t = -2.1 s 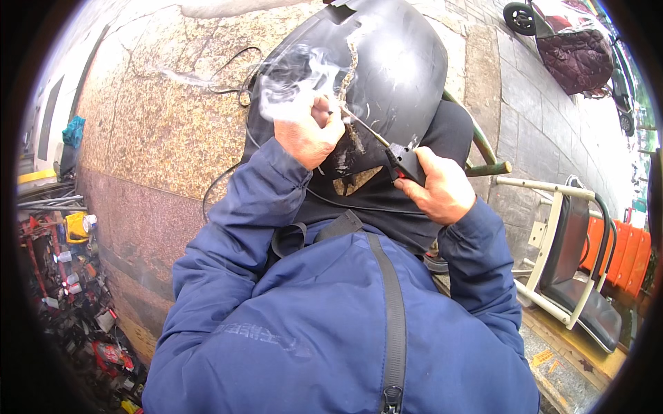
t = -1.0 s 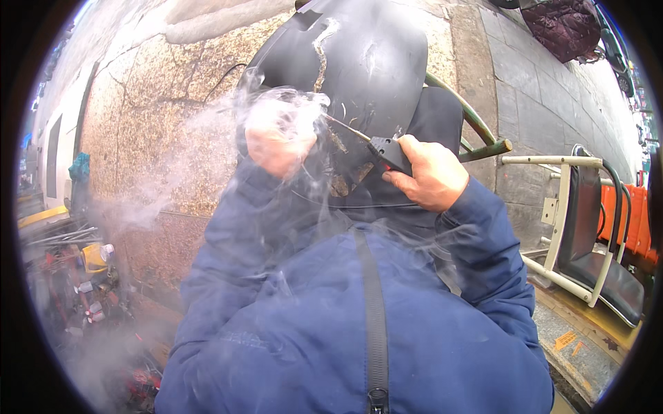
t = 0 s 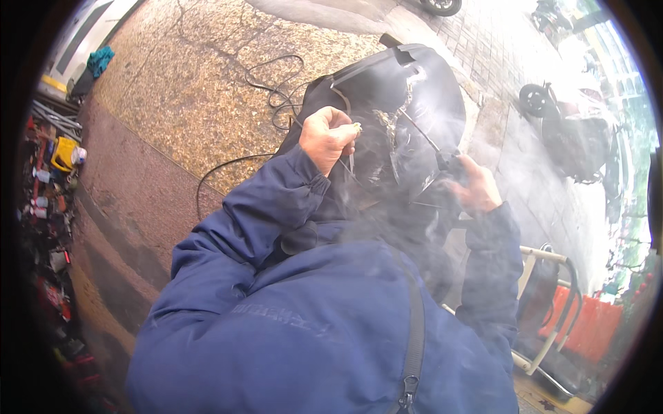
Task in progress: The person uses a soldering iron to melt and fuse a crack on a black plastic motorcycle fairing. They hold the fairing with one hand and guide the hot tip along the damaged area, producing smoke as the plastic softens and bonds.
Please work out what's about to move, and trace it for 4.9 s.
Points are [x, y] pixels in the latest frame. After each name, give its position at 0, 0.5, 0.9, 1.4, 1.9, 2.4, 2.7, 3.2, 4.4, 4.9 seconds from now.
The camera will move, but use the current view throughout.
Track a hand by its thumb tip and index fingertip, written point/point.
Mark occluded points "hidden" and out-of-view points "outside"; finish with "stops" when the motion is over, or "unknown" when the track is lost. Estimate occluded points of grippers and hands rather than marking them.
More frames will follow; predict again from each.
black plastic motorcycle fairing: [394, 122] [394, 122] [394, 122] [394, 122] [399, 123] [400, 104] [398, 90] [396, 86] [400, 85] [398, 81]
black corded soldering iron: [448, 166] [452, 162] [460, 159] [459, 160] [449, 162] [456, 135] [449, 125] [443, 121] [433, 116] [449, 110]
small pale plastic filler strip: [356, 127] [272, 98] [253, 170] hidden hidden hidden hidden hidden hidden hidden
left hand: [357, 128]/[350, 124] [272, 102]/[268, 102] [248, 166]/[243, 168] [363, 183]/[364, 186] [362, 154]/[369, 148] [359, 122]/[359, 112] [355, 108]/[359, 91] [354, 101]/[358, 84] [336, 84]/[371, 78] [337, 89]/[372, 75]
right hand: [447, 184]/[451, 164] [449, 181]/[454, 163] [454, 179]/[463, 163] [454, 181]/[460, 165] [445, 181]/[451, 163] [457, 159]/[461, 140] [451, 149]/[455, 133] [446, 143]/[450, 127] [430, 137]/[438, 119] [452, 133]/[458, 118]

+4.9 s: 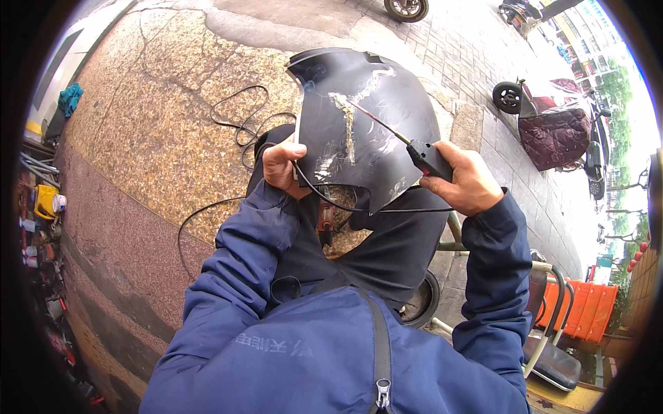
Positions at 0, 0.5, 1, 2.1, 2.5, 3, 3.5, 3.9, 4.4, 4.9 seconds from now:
black corded soldering iron: [422, 154] [537, 108] [497, 177] [418, 191] [420, 186] stops
left hand: [296, 149]/[334, 123] [257, 165]/[330, 157] [323, 157]/[347, 127] [315, 153]/[344, 130] stops
right hand: [425, 181]/[432, 162] [558, 120]/[515, 97] [484, 197]/[480, 168] [414, 213]/[426, 195] [415, 212]/[423, 188] [414, 211]/[420, 183] [418, 208]/[429, 187] stops

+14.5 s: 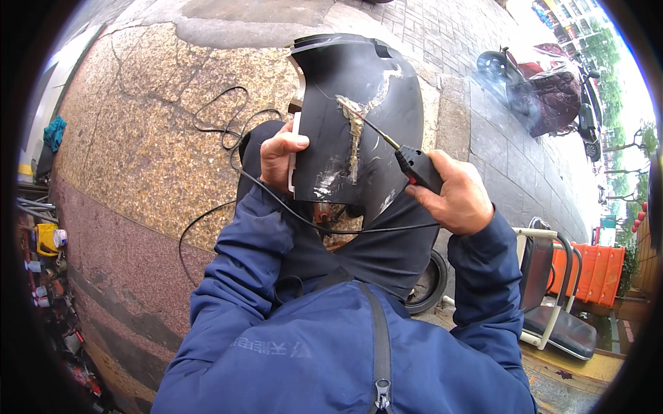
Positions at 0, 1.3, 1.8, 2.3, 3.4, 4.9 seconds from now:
black corded soldering iron: [411, 162] [419, 151] [403, 167] [408, 167] [405, 169] [390, 211]
right hand: [413, 189]/[422, 168] [415, 178]/[426, 161] [400, 190]/[413, 172] [400, 189]/[411, 169] [393, 191]/[403, 176] [384, 235]/[394, 217]

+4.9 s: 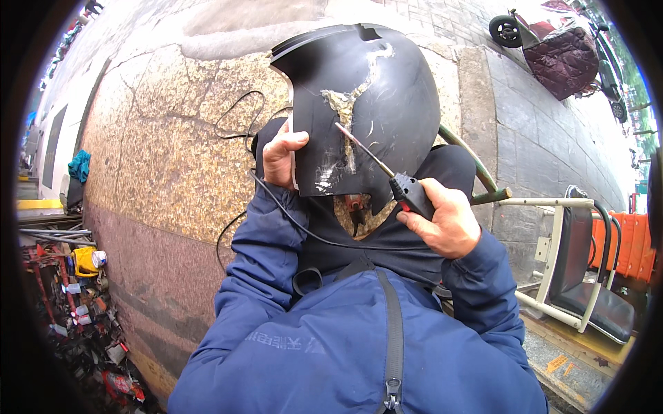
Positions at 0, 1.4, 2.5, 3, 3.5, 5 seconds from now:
black corded soldering iron: [406, 189] [416, 175] [422, 169] [422, 174] [422, 161] [417, 158]
right hand: [403, 215]/[412, 196] [405, 203]/[415, 184] [420, 198]/[430, 176] [422, 203]/[429, 179] [423, 192]/[431, 168] [411, 187]/[420, 159]

